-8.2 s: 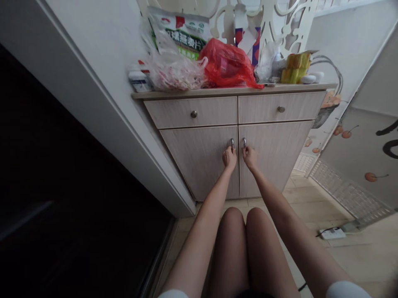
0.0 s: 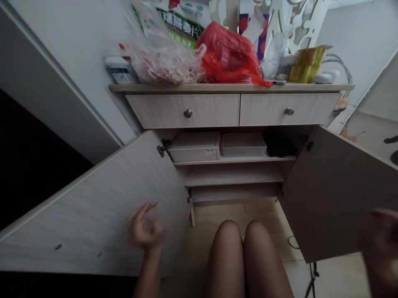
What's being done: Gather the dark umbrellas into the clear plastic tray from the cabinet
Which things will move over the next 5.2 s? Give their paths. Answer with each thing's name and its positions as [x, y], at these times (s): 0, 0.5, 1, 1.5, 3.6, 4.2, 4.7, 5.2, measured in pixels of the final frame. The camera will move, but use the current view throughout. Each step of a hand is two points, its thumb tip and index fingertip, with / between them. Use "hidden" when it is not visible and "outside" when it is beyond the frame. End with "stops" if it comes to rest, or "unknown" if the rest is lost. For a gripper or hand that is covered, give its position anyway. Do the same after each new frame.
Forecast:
light wood cabinet door: [112, 211] [126, 214] [172, 208] [197, 178] [202, 170] stops
light wood cabinet door: [339, 195] [331, 196] [319, 198] [288, 173] hidden [282, 169] [282, 169] hidden

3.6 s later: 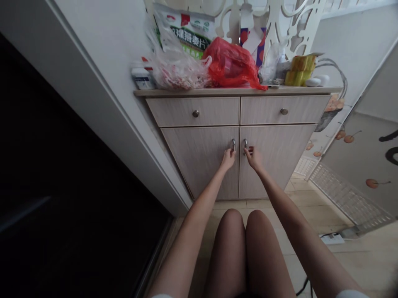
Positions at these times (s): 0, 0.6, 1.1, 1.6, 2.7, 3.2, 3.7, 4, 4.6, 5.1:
light wood cabinet door: [206, 164] [206, 167] [206, 167] [206, 165] [152, 194] [137, 193] stops
light wood cabinet door: hidden [276, 162] [276, 162] hidden hidden [346, 184] stops
clear plastic tray: [244, 143] [244, 143] [244, 143] [244, 143] [244, 143] [244, 143] [245, 145] [248, 151] [249, 209] [248, 208]
left hand: [235, 151]/[235, 154] [215, 152]/[223, 162] [225, 149]/[228, 160] [234, 152]/[235, 152] [119, 218]/[123, 215] [196, 170]/[195, 162] [231, 147]/[235, 150] [231, 160]/[233, 160] [224, 228]/[229, 227] [222, 214]/[220, 206]

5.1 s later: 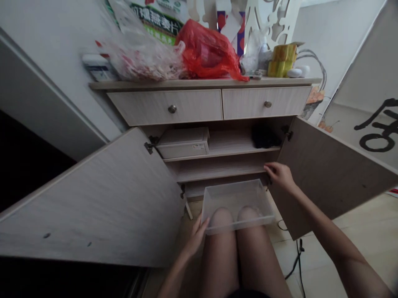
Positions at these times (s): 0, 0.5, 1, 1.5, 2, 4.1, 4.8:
navy folded umbrella: [258, 136] [256, 133] [251, 142] [241, 186] [232, 194] stops
dark plaid folded umbrella: [267, 137] [267, 137] [267, 137] [267, 137] [267, 137] [236, 201] [235, 205]
right hand: [264, 169]/[263, 168] [258, 142]/[258, 141] [259, 148]/[260, 145] [259, 187]/[255, 180] [249, 194]/[243, 188] [257, 198]/[254, 193] [254, 182]/[253, 179]

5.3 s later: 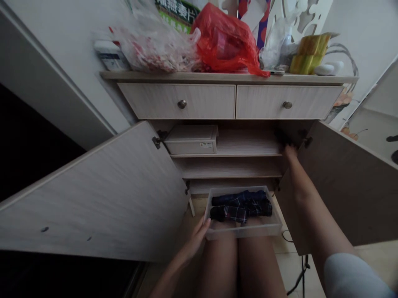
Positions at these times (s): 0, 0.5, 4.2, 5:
clear plastic tray: [241, 214] [243, 213] [265, 181] [264, 183]
white plastic drawer housing: [192, 140] [192, 140] [195, 171] [227, 183]
navy folded umbrella: [239, 198] [239, 199] [265, 166] hidden
dark plaid folded umbrella: [241, 212] [240, 214] [265, 181] hidden
black folded umbrella: [284, 139] [268, 148] [265, 196] hidden
left hand: [210, 218]/[212, 211] [210, 220]/[213, 210] [159, 169]/[170, 172] [190, 178]/[201, 182]
right hand: [282, 150]/[286, 144] [278, 152]/[278, 149] [293, 187]/[291, 178] [267, 181]/[266, 179]

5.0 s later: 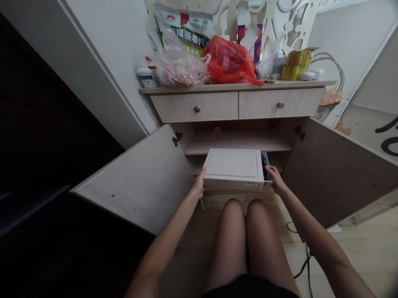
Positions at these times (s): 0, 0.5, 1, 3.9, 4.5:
light wood cabinet door: [146, 180] [146, 180] [146, 180] [153, 182] [202, 163]
light wood cabinet door: [336, 175] [336, 175] [336, 175] hidden [280, 155]
white plastic drawer housing: [233, 169] [239, 149] [237, 138] [236, 132] [236, 132]
right hand: [266, 167]/[265, 168] [271, 141]/[257, 146] [269, 134]/[257, 137] unknown

